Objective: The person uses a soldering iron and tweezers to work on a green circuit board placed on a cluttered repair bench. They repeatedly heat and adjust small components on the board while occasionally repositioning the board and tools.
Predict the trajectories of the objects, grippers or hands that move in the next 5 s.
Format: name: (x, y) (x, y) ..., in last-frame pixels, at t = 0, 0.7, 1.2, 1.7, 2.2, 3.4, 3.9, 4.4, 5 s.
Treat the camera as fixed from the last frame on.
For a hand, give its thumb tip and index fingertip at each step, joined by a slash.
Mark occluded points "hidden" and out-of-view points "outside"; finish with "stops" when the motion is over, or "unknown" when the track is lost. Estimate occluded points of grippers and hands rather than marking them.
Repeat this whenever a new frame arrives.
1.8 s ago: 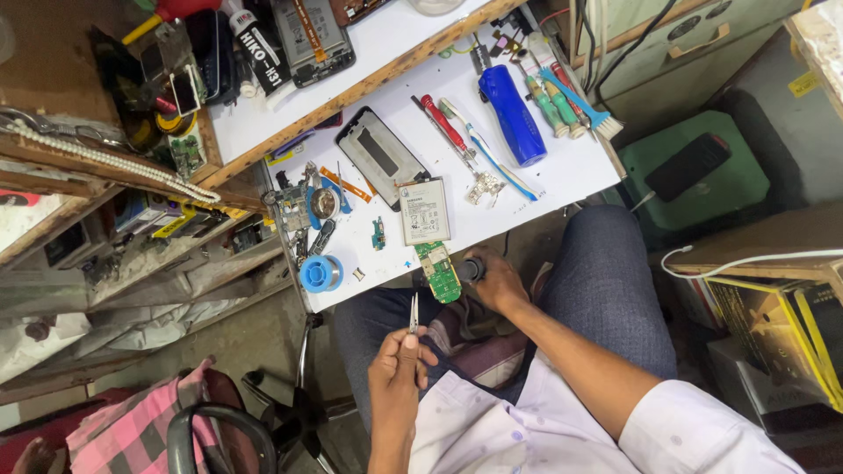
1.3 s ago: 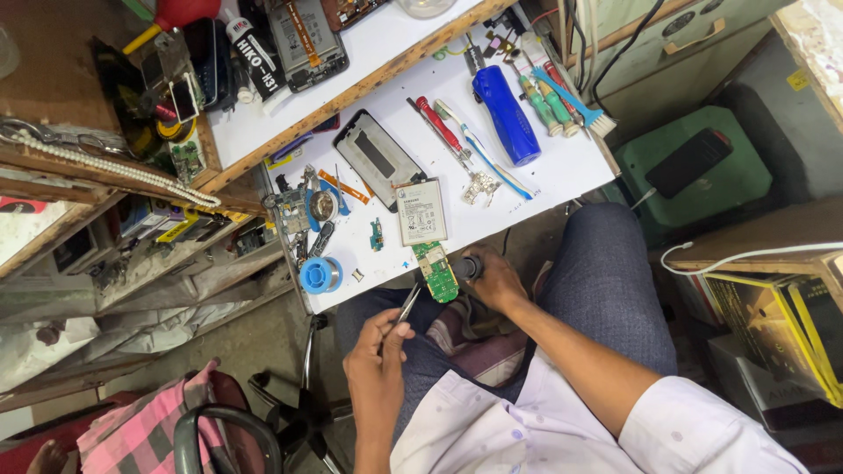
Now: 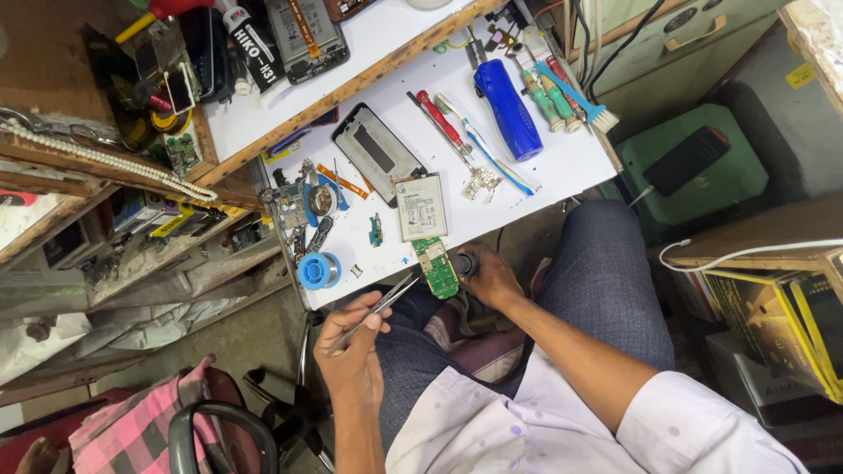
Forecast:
metal tweezers: (374, 312) (374, 304) (376, 297) (377, 297) (377, 298) (449, 307) (486, 317) (502, 319) (513, 320)
black and yellow hot air soldering handpiece: (466, 265) (471, 263) (469, 265) (467, 267) (468, 266) (475, 264) (483, 267) (495, 275) (504, 283)
left hand: (374, 318)/(366, 313) (381, 305)/(371, 297) (384, 298)/(369, 291) (388, 295)/(370, 290) (371, 298)/(368, 293) (429, 291)/(435, 284) (474, 284)/(470, 288) (499, 284)/(492, 284) (513, 288)/(503, 280)
right hand: (461, 277)/(462, 251) (464, 275)/(468, 249) (463, 274)/(465, 250) (465, 277)/(461, 252) (465, 276)/(461, 252) (472, 278)/(464, 255) (469, 285)/(469, 254) (484, 287)/(486, 259) (400, 196)/(402, 194)

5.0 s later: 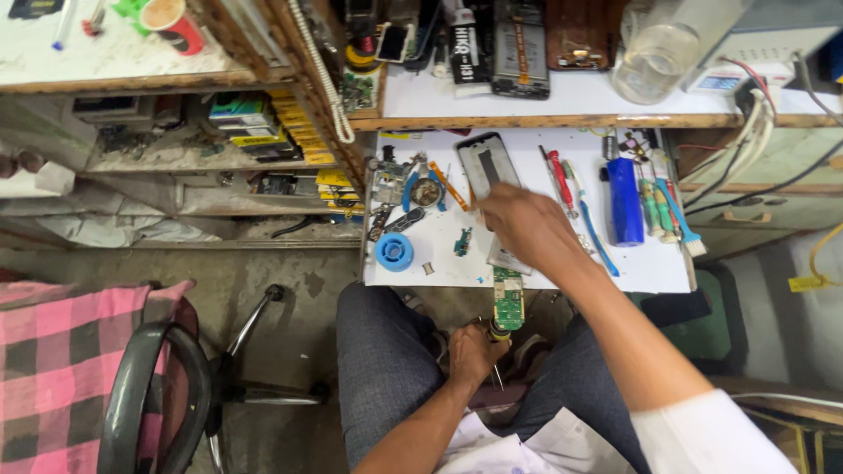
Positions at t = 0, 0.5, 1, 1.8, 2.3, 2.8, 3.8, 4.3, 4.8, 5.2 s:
metal tweezers: (494, 370) (504, 373) (504, 372) (510, 373) (510, 375) (503, 373) stops
black and yellow hot air soldering handpiece: (499, 333) (506, 333) (510, 330) (517, 329) (515, 330) (512, 329) stops
thin metal pick tool: hidden hidden hidden (451, 173) (460, 167) (598, 286) (560, 309) stops
black and grey phone frame: (490, 171) (493, 178) (507, 179) stops
right hand: (487, 217)/(486, 215) (479, 191)/(454, 181) (474, 178)/(472, 167) (442, 184)/(448, 169) (448, 174)/(454, 164) (587, 286)/(590, 276) (560, 314)/(557, 304) stops

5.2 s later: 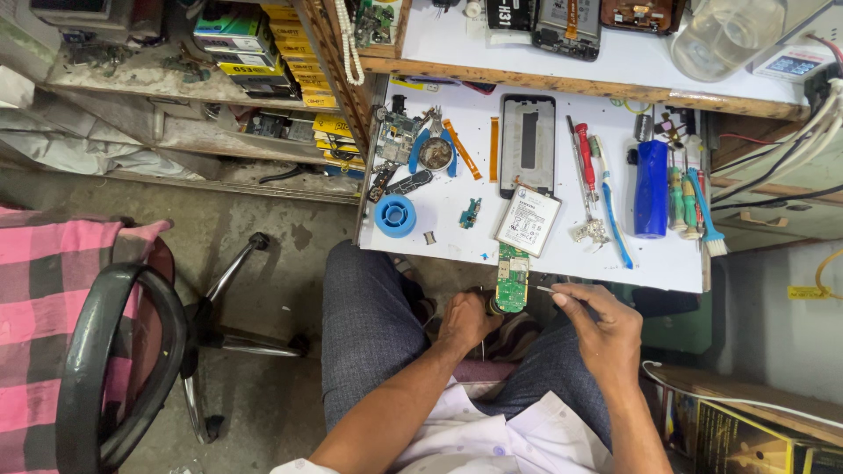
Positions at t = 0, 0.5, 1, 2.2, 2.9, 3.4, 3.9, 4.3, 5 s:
thin metal pick tool: (560, 292) (551, 242) (478, 146) (473, 149) (564, 206) (569, 273) (559, 272) stops
right hand: (558, 300)/(559, 286) (557, 246)/(562, 235) (474, 152)/(473, 144) (468, 155)/(470, 147) (550, 208)/(556, 200) (569, 274)/(575, 265) (560, 273)/(566, 263) (565, 277)/(569, 264) (566, 278)/(570, 265)

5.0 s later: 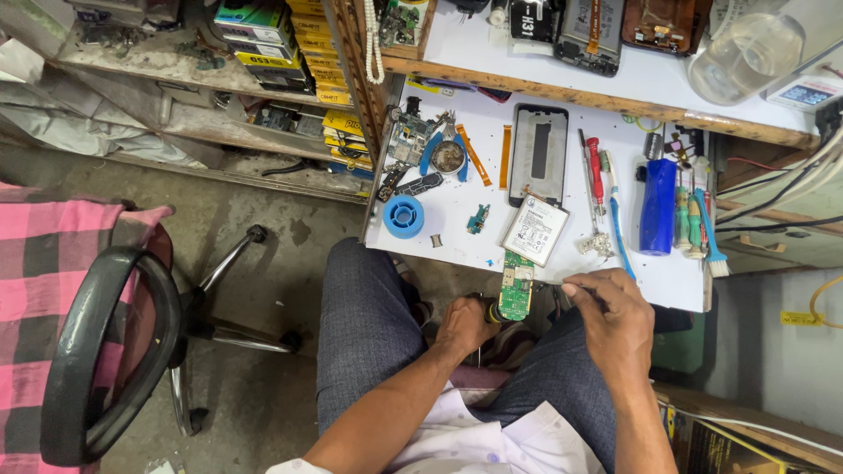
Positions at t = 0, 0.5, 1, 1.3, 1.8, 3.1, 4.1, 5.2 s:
metal tweezers: (479, 355) (479, 356) (479, 355) (479, 354) (479, 354) (479, 352) (467, 337) (443, 321)
black and yellow hot air soldering handpiece: (494, 312) (494, 314) (494, 313) (494, 312) (495, 312) (494, 310) (494, 306) (505, 293)
thin metal pick tool: (564, 284) (561, 286) (559, 285) (560, 286) (558, 284) (495, 151) (464, 95) (464, 95)
left hand: (497, 327)/(483, 320) (498, 326)/(482, 319) (498, 327)/(481, 319) (498, 326)/(482, 318) (498, 326)/(482, 319) (495, 322)/(480, 314) (491, 321)/(487, 301) (452, 308)/(450, 302)
right hand: (568, 288)/(573, 276) (564, 290)/(569, 278) (562, 290)/(565, 277) (563, 291)/(566, 279) (562, 288)/(565, 274) (494, 157)/(498, 142) (481, 332)/(481, 298) (482, 305)/(487, 294)

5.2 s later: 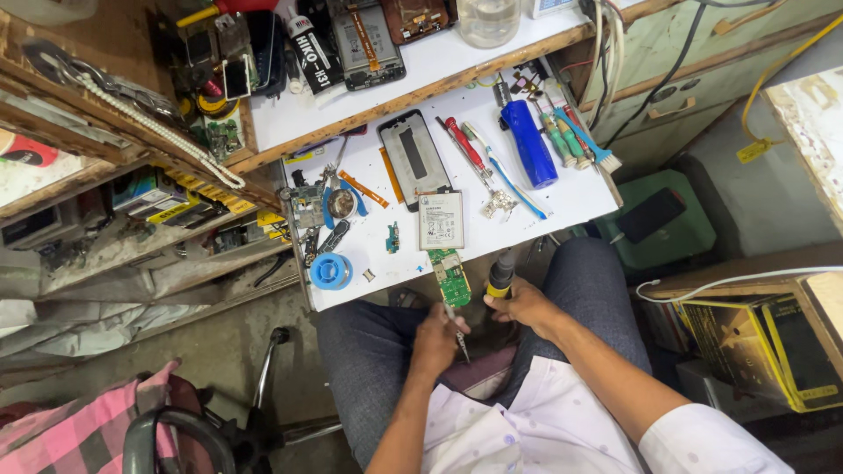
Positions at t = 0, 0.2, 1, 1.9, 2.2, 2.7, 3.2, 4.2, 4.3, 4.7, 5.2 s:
metal tweezers: (457, 333) (459, 329) (376, 308) (385, 298) (388, 297) (386, 298) stops
black and yellow hot air soldering handpiece: (501, 278) (499, 285) (464, 290) (455, 292) stops
left hand: (458, 318)/(455, 313) (469, 329)/(466, 325) (392, 309)/(381, 298) (407, 297)/(393, 288) (410, 297)/(397, 288) (407, 296)/(394, 287) (406, 298)/(393, 292) (406, 297)/(395, 292) (408, 297)/(395, 292) (406, 295)/(394, 292) (400, 296)/(386, 292)
right hand: (485, 300)/(488, 287) (484, 310)/(487, 297) (452, 307)/(454, 289) (442, 306)/(450, 284) (443, 306)/(450, 286) (444, 307)/(450, 287) (443, 307)/(448, 288) (444, 303)/(448, 286) stops

